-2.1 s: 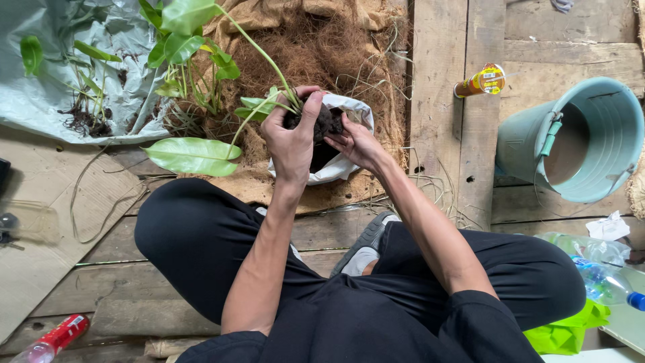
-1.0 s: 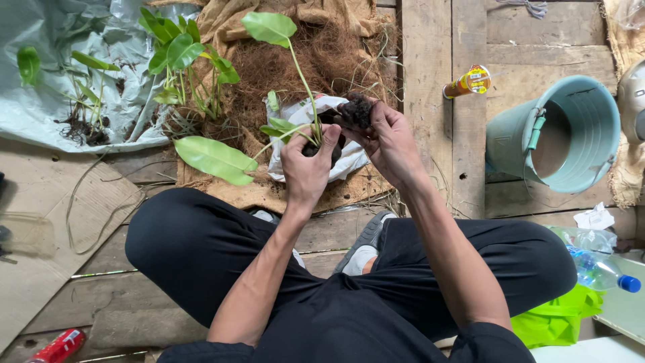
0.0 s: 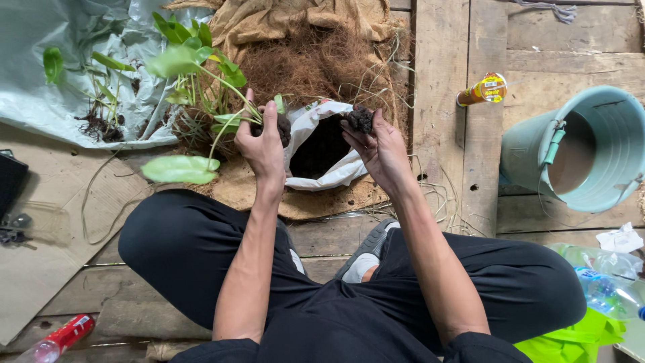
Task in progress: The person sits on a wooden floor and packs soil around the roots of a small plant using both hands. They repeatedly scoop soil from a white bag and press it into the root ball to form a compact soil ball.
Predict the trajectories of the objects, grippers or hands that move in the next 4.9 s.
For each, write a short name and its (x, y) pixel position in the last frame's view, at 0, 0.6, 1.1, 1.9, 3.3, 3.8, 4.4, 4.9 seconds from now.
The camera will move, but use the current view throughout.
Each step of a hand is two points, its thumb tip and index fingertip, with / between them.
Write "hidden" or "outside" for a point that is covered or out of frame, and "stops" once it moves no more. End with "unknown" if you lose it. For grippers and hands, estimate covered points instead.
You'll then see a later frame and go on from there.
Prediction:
small leafy plant with soil root ball: (268, 125) (286, 130) (292, 130) (284, 127) (269, 106) (279, 115) (291, 123) (288, 124)
clump of dark soil: (361, 120) (348, 124) (342, 124) (336, 126) (337, 113) (335, 115) (340, 111) hidden
left hand: (271, 105)/(251, 90) (291, 109)/(294, 112) (300, 112)/(298, 97) (292, 111)/(285, 98) (276, 81)/(269, 76) (275, 98)/(285, 85) (280, 95)/(284, 71) (276, 96)/(294, 74)
right hand: (381, 110)/(355, 111) (367, 112)/(346, 105) (357, 120)/(344, 109) (350, 127)/(339, 106) (341, 111)/(336, 89) (339, 111)/(335, 92) (343, 115)/(335, 100) (328, 159)/(326, 138)

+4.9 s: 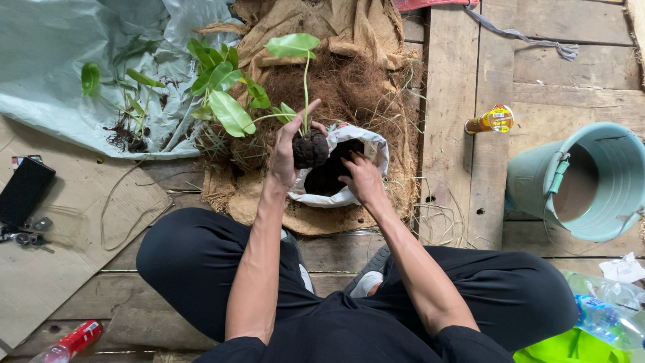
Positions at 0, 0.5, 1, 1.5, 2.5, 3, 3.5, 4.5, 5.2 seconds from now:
small leafy plant with soil root ball: (308, 145) (321, 152) (321, 147) (318, 142) (317, 137) (318, 139) (357, 132) (395, 132) (371, 150)
left hand: (299, 120)/(316, 99) (317, 127)/(335, 110) (315, 126)/(329, 107) (308, 120)/(324, 104) (306, 117)/(322, 99) (305, 120)/(321, 104) (341, 119)/(356, 109) (374, 121)/(395, 113) (352, 144)/(378, 131)
right hand: (341, 178)/(341, 159) (333, 152)/(335, 135) (363, 102)/(357, 80) (382, 76)/(381, 71) (350, 165)/(357, 149) (348, 165)/(354, 157) (377, 149)/(389, 126) (398, 153)/(408, 132) (363, 154)/(384, 113)

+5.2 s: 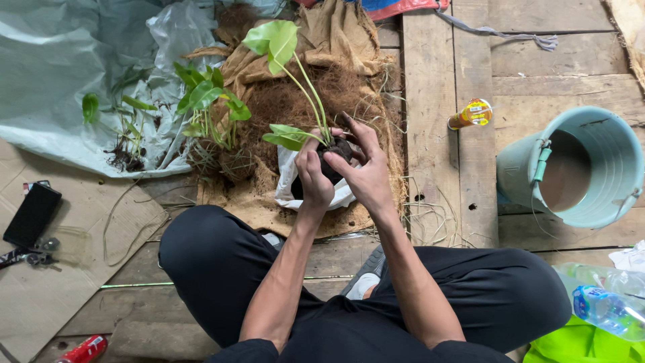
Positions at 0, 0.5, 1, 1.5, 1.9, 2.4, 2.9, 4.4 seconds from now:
small leafy plant with soil root ball: (333, 152) (290, 163) (274, 157) (276, 158) (273, 155) (289, 155) (289, 149) (322, 164)
left hand: (310, 147)/(338, 134) (285, 155)/(295, 141) (271, 151)/(278, 139) (271, 152)/(277, 139) (265, 148)/(271, 135) (275, 139)/(285, 131) (274, 137)/(288, 134) (316, 161)/(326, 123)
right hand: (326, 157)/(344, 117) (298, 159)/(309, 126) (339, 166)/(342, 160) (308, 176)/(308, 166) (307, 181)/(313, 169) (323, 175)/(332, 148) (299, 178)/(302, 161) (349, 139)/(318, 144)

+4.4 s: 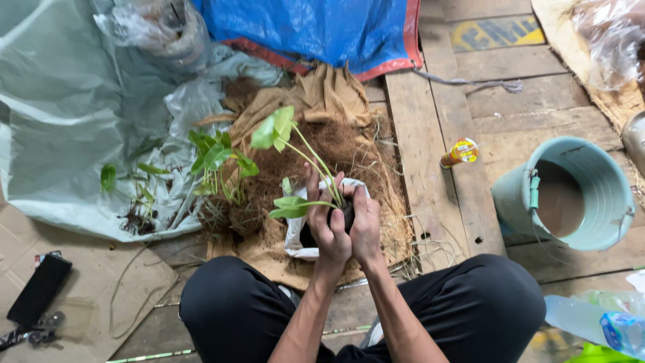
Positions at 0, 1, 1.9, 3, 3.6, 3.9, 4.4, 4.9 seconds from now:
small leafy plant with soil root ball: (339, 211) (351, 182) (338, 188) (346, 163) (358, 156) (346, 159) (356, 161) (359, 154)
left hand: (337, 207)/(339, 174) (336, 157)/(359, 145) (311, 167)/(336, 159) (328, 128)/(352, 130) (326, 132)/(349, 126) (321, 132)/(350, 124) (326, 127)/(358, 124) (329, 126)/(359, 126)
right hand: (360, 186)/(331, 194) (379, 170)/(355, 168) (352, 152)/(329, 155) (358, 136)/(337, 143) (380, 123)/(347, 137) (371, 131)/(339, 146) (382, 131)/(350, 144) (388, 131)/(351, 135)

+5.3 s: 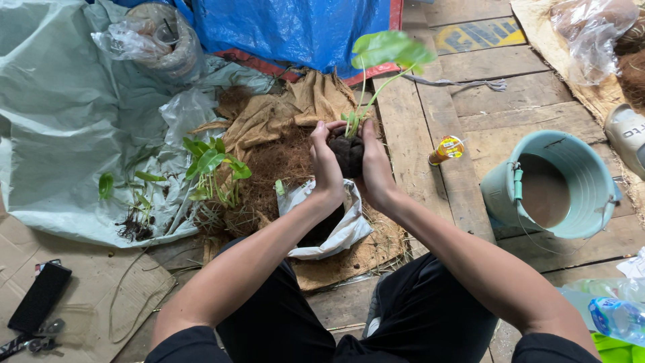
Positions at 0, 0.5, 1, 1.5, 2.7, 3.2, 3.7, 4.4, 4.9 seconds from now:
small leafy plant with soil root ball: (347, 150) (339, 159) (332, 146) (315, 135) (317, 140) (320, 137) stops
left hand: (316, 124)/(346, 124) (320, 125)/(347, 134) (311, 124)/(343, 127) (294, 117)/(319, 119) (302, 123)/(321, 124) (302, 120)/(328, 125) (301, 123)/(318, 125) (304, 118)/(317, 123) (309, 120)/(316, 122)
right hand: (371, 122)/(338, 132) (355, 123)/(338, 137) (356, 120)/(349, 120) (351, 126)/(348, 118) (369, 114)/(367, 114) (344, 142)/(341, 116) (330, 154)/(337, 139) (369, 131)/(366, 120) (362, 134)/(363, 124)

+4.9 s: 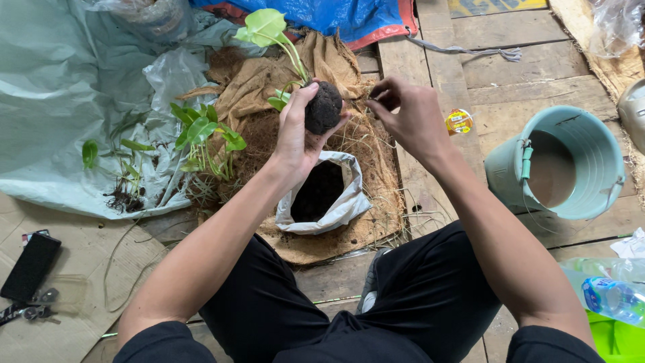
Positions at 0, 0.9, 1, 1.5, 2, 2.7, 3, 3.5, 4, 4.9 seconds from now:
small leafy plant with soil root ball: (321, 104) (323, 101) (326, 97) (305, 102) (316, 114) (308, 115) (303, 112) (307, 111) (311, 112) (315, 113)
left hand: (313, 87)/(321, 89) (319, 90)/(319, 88) (309, 85)/(319, 81) (287, 79)/(313, 76) (312, 92)/(320, 86) (307, 97)/(313, 91) (298, 90)/(307, 85) (300, 89)/(309, 86) (306, 89)/(316, 87) (312, 91)/(322, 84)
right hand: (371, 105)/(373, 94) (331, 120)/(332, 92) (334, 116)/(334, 89) (319, 122)/(322, 87) (351, 114)/(348, 108) (325, 214)/(322, 178) (322, 216)/(320, 174) (324, 212)/(322, 183) (326, 205)/(321, 187) (330, 199)/(322, 188)

